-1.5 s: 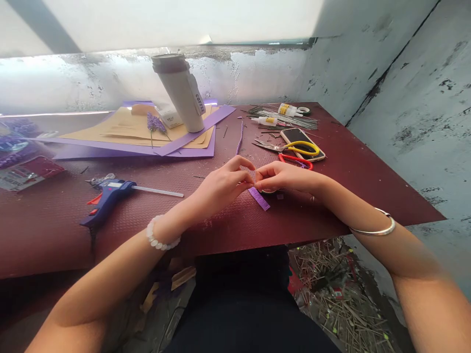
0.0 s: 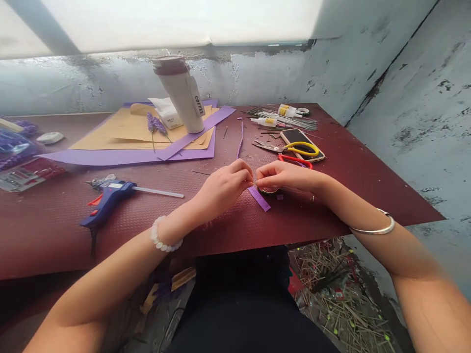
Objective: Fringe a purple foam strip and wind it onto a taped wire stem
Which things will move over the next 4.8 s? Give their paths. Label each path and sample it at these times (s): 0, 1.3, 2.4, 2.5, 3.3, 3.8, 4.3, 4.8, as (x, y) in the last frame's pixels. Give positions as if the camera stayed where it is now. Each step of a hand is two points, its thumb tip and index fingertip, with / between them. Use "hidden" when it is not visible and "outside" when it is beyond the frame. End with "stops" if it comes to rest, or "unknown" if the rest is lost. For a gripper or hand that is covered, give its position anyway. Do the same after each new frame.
right hand: (251, 187)/(267, 188) (254, 189)/(266, 189) (254, 187)/(268, 191) (255, 186)/(269, 191) (254, 185)/(268, 190) (254, 181)/(267, 187) (256, 186)/(268, 188) (252, 176)/(265, 188)

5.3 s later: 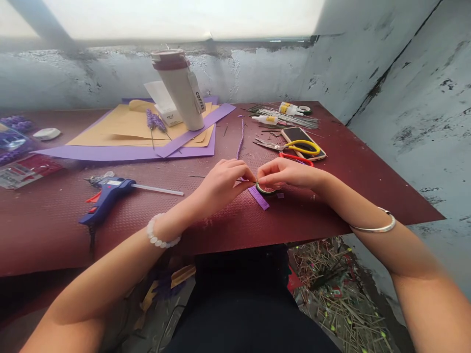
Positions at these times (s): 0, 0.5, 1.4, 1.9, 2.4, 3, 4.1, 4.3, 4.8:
thin wire stem: (249, 181) (247, 181) (243, 178) (241, 179) (238, 178) (235, 175) (240, 179) (236, 180) (235, 179)
right hand: (255, 184)/(267, 188) (253, 176)/(264, 184) (258, 181)/(259, 177) (257, 182)/(255, 172) (257, 178)/(256, 175) (258, 185)/(255, 174) (257, 187)/(255, 175) stops

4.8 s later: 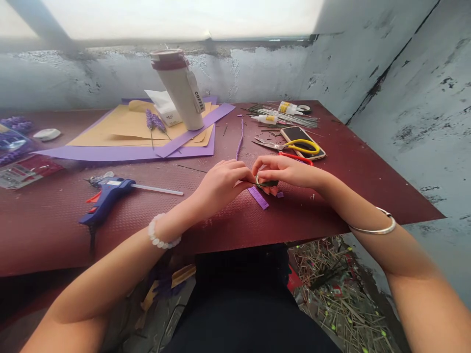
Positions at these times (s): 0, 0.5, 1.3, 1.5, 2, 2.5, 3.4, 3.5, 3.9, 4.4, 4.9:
thin wire stem: (234, 178) (235, 179) (229, 182) (230, 183) (232, 182) (228, 175) (226, 175) (227, 175) (222, 171) (224, 171) (218, 170)
dark green floral tape roll: (267, 180) (265, 179) (265, 181) (264, 181) (265, 178) (266, 178) (264, 177) (266, 176) (264, 177) (272, 154) (270, 166)
left hand: (254, 181)/(252, 184) (251, 181)/(249, 181) (252, 180)/(249, 185) (252, 182)/(250, 185) (249, 183)/(249, 182) (253, 178)/(252, 182) (251, 178)/(250, 183) (252, 178)/(251, 183) (245, 171)/(245, 176) (244, 169)/(243, 175) (239, 165)/(240, 170)
right hand: (255, 178)/(254, 178) (257, 185)/(254, 175) (254, 177)/(256, 179) (254, 177)/(256, 179) (259, 186)/(256, 180) (254, 174)/(256, 177) (255, 175)/(254, 175) (255, 167)/(256, 173) (264, 161)/(263, 167) (279, 158)/(270, 157) (264, 176)/(258, 173)

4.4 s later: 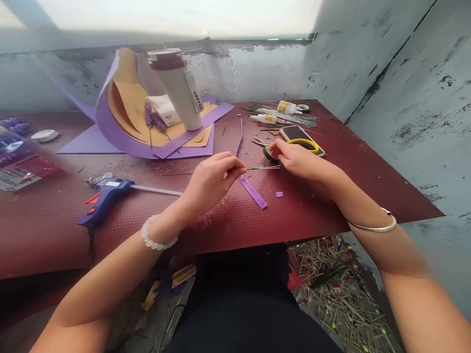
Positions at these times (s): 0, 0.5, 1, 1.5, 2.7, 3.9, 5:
dark green floral tape roll: (272, 154) (269, 166) (266, 167) (268, 174) (268, 176) (263, 180) (263, 180)
left hand: (243, 168)/(242, 175) (239, 165)/(239, 170) (237, 162)/(237, 167) (237, 163)/(238, 167) (240, 165)/(242, 171) (248, 169)/(248, 174) (246, 163)/(249, 160)
right hand: (279, 157)/(269, 156) (263, 176)/(258, 172) (259, 178)/(255, 169) (256, 172)/(254, 180) (260, 178)/(257, 186) (260, 161)/(265, 183) (260, 158)/(264, 182)

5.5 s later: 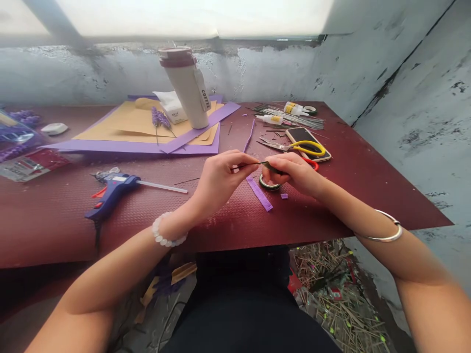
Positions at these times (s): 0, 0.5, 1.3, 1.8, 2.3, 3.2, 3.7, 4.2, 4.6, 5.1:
thin wire stem: (234, 170) (228, 171) (213, 170) (220, 174) (218, 165) (265, 149) stops
left hand: (257, 165)/(259, 168) (254, 166)/(258, 165) (251, 166)/(260, 165) (252, 165)/(252, 170) (247, 161)/(248, 164) (267, 140)/(265, 151) (276, 150)/(264, 161) (272, 152)/(268, 158) (272, 149)/(276, 152) (268, 152)/(270, 154)
right hand: (265, 159)/(267, 183) (263, 160)/(268, 182) (264, 157)/(265, 176) (261, 159)/(265, 181) (263, 161)/(261, 176) (270, 156)/(268, 170) (272, 150)/(270, 165) (269, 151)/(268, 166) (276, 139)/(269, 162) (274, 138)/(267, 165)

